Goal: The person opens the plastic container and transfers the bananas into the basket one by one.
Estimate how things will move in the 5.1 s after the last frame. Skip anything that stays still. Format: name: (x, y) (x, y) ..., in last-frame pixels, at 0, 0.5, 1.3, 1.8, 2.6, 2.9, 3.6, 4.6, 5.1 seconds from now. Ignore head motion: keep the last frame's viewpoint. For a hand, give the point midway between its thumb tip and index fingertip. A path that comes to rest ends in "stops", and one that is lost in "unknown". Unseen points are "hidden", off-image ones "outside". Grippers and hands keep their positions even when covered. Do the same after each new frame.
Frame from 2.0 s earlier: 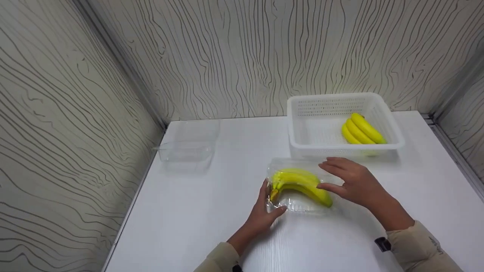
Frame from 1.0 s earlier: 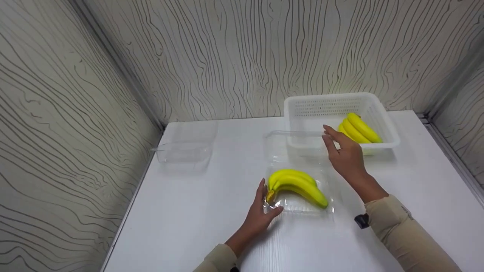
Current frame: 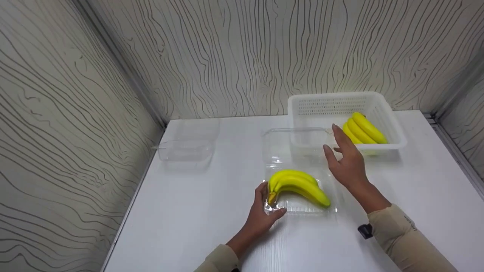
right hand: (335, 142) (325, 162) (301, 189) stops

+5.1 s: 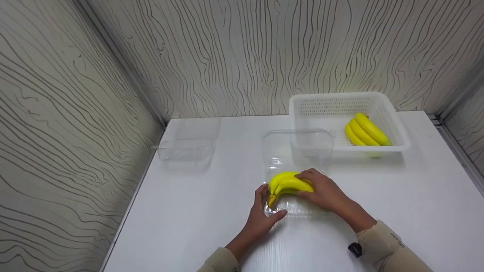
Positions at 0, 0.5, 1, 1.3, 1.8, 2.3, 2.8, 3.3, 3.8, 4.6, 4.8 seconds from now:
yellow banana bunch with brown stem: (296, 183) (296, 183) (296, 183) (297, 183) (297, 182) (300, 170) (311, 153) (331, 129) (350, 111) (349, 105) (345, 104)
right hand: (302, 192) (302, 191) (302, 192) (302, 191) (303, 190) (308, 180) (322, 164) (344, 142) (361, 125) (360, 110) (356, 109)

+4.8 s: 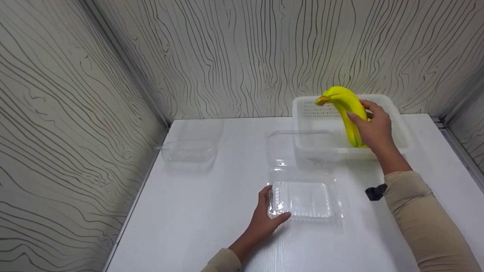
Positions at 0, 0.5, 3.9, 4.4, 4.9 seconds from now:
yellow banana bunch with brown stem: (349, 107) (342, 113) (330, 126) stops
right hand: (360, 111) (352, 117) (340, 133) unknown

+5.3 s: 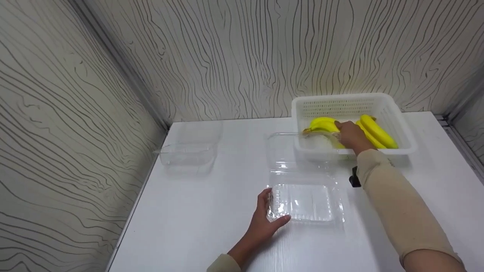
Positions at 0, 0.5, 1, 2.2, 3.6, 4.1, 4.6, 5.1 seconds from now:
clear plastic clamshell container: (303, 186) (303, 186) (303, 186) (303, 188) (273, 185) (265, 183) (256, 173) (252, 160)
left hand: (286, 206) (286, 206) (287, 206) (286, 207) (260, 207) (249, 201) (237, 190) (231, 181)
right hand: (343, 133) (342, 133) (342, 133) (344, 206) (312, 206) (299, 198) (288, 187) (279, 179)

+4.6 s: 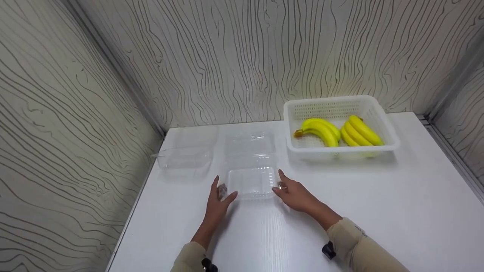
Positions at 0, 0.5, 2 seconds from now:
clear plastic clamshell container: (251, 171) (247, 160) (242, 150)
right hand: (282, 185) (273, 178) unknown

